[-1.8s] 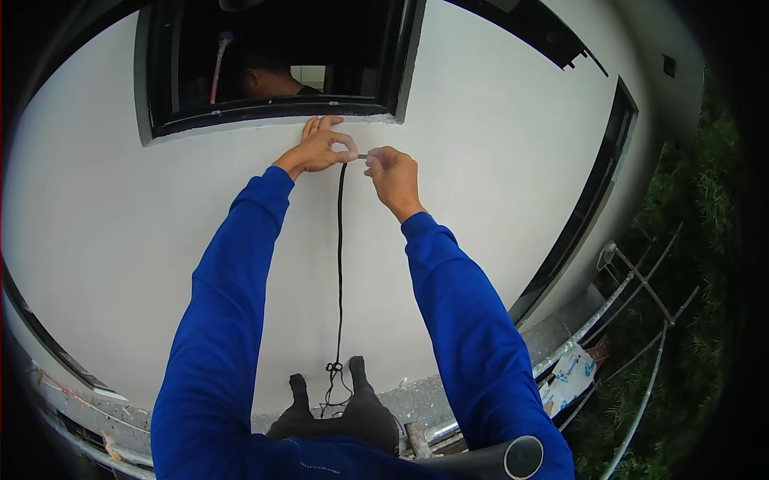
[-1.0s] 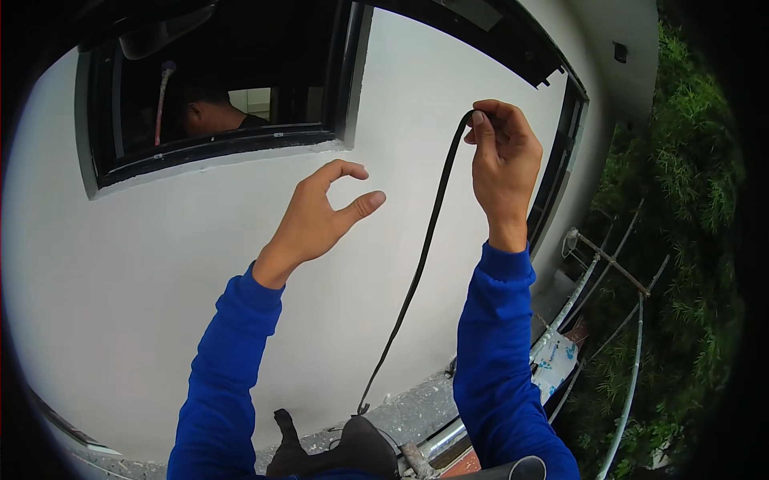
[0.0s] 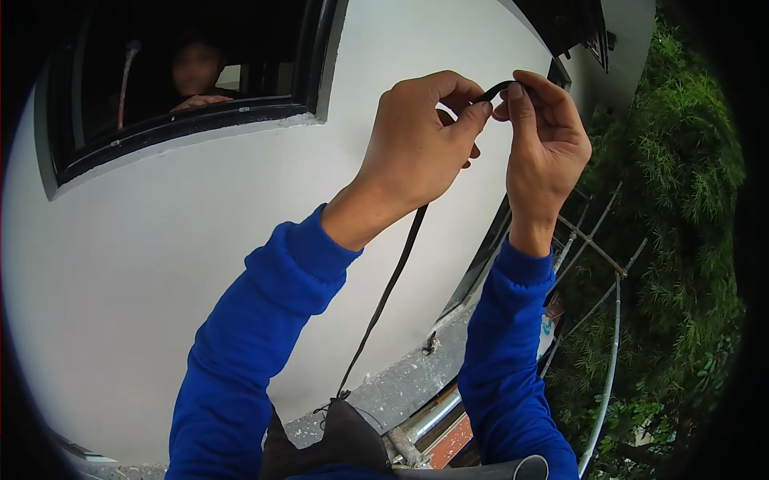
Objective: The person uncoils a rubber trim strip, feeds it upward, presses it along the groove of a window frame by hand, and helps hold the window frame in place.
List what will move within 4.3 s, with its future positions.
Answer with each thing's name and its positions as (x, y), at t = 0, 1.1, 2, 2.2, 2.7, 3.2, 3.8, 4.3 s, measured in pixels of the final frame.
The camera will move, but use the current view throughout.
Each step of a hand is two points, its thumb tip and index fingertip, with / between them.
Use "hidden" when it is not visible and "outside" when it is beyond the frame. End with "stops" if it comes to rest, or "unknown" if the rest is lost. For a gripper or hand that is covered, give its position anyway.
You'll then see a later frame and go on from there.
long black rubber trim strip: (402, 258) (432, 255) (327, 259) (267, 353) (254, 318) (241, 309) (194, 300) (193, 317)
left hand: (490, 107)/(482, 106) (454, 57)/(480, 69) (302, 308)/(296, 323) (310, 264)/(303, 272) (263, 154)/(266, 167) (243, 168)/(242, 180) (212, 332)/(213, 323) (204, 333)/(201, 328)
right hand: (512, 89)/(516, 75) (452, 184)/(448, 192) (458, 187)/(467, 190) (379, 271)/(386, 223) (549, 479)/outside outside stops

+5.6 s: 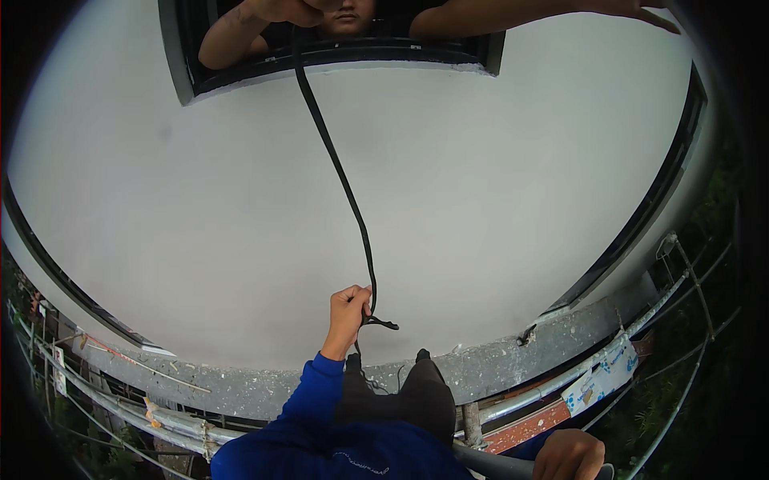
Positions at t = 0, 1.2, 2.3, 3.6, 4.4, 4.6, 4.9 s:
long black rubber trim strip: (363, 230) (386, 246) (386, 262) (395, 260) (390, 263) (386, 260) (375, 258)
left hand: (366, 287)/(367, 304) (391, 326)/(385, 328) (377, 336)/(376, 345) (373, 335)/(372, 339) (374, 333)/(374, 333) (374, 330)/(375, 331) (361, 324)/(365, 324)

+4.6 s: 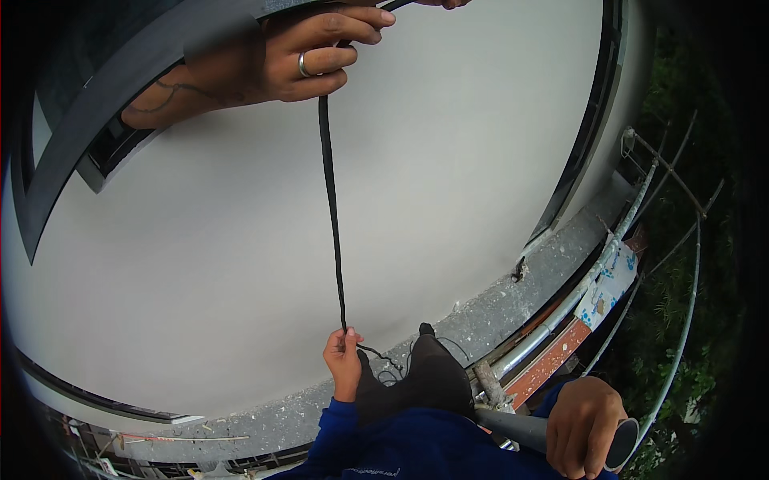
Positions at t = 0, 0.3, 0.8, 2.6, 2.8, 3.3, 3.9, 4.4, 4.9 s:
long black rubber trim strip: (336, 258) (325, 260) (328, 250) (345, 253) (341, 255) (342, 261) (345, 262) (368, 254) (377, 251)
left hand: (351, 330)/(353, 330) (336, 329)/(341, 327) (338, 317)/(338, 315) (336, 316)/(339, 313) (337, 316)/(339, 313) (338, 317)/(341, 315) (343, 316)/(346, 313) (368, 326)/(370, 327) (386, 333)/(388, 337)
right hand: (625, 459)/(594, 477) (613, 462)/(590, 477) (623, 459)/(595, 476) (616, 461)/(600, 477) (616, 462)/(599, 477) (617, 459)/(599, 477) (614, 448)/(605, 446) (615, 461)/(596, 479) (614, 462)/(597, 478)

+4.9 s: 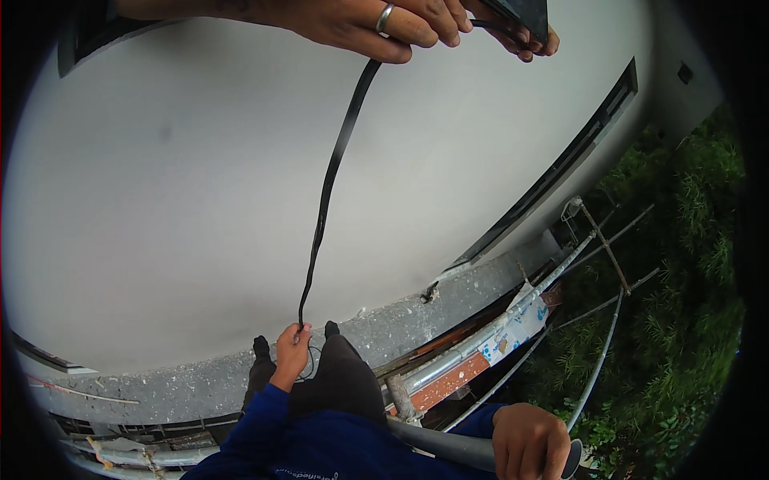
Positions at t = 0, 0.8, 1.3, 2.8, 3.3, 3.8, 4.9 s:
long black rubber trim strip: (317, 240) (336, 238) (335, 236) (221, 142) (289, 212) (257, 222) (279, 258)
left hand: (308, 327)/(308, 331) (300, 326)/(301, 332) (304, 325)/(305, 329) (222, 161)/(207, 134) (299, 309)/(298, 307) (281, 299)/(294, 309) (350, 395)/(352, 386)
right hand: (566, 473)/outside (567, 475)/outside (566, 476)/outside (573, 475)/outside (575, 463)/(555, 476) (559, 461)/(531, 479) (418, 272)/(411, 301)

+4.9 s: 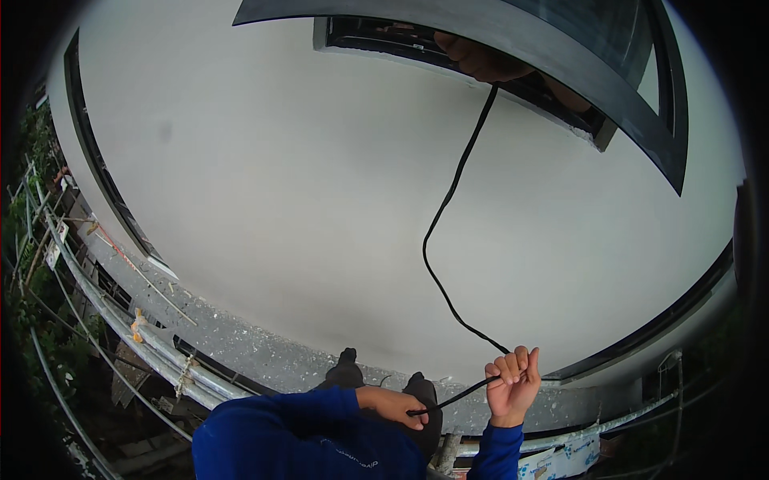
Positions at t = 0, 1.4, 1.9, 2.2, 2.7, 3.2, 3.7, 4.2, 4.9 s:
long black rubber trim strip: (442, 292) (410, 291) (311, 274) (394, 307) (427, 335) (351, 293) (332, 309) (338, 304) (447, 313)
left hand: (425, 423)/(427, 418) (322, 234)/(324, 263) (429, 367)/(431, 379) (344, 273)/(368, 281) (396, 365)/(390, 354) (312, 264)/(320, 279) (432, 386)/(433, 357) (279, 237)/(286, 247) (396, 328)/(386, 333)
right hand: (538, 348)/(524, 366) (406, 396)/(402, 399) (435, 374)/(440, 369) (429, 379)/(435, 379) (449, 362)/(453, 371) (425, 372)/(430, 379) (422, 380)/(428, 381) (450, 369)/(454, 382) (443, 378)/(440, 384)

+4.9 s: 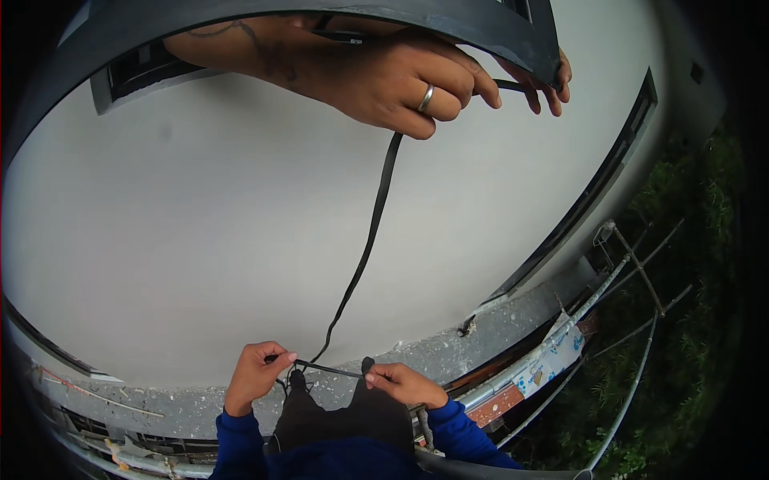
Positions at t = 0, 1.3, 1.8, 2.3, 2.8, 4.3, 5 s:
long black rubber trim strip: (336, 314) (332, 347) (329, 337) (345, 315) (352, 317) (374, 279) (364, 289)
left hand: (292, 355)/(288, 363) (286, 343)/(295, 353) (259, 343)/(267, 356) (330, 373)/(328, 384) (330, 373)/(327, 388) (357, 394)/(348, 401) (362, 385)/(361, 379)
right hand: (369, 379)/(371, 383) (372, 367)/(369, 380) (374, 369)/(374, 372) (354, 379)/(355, 372) (356, 388)/(353, 384) (475, 459)/(443, 459) outside

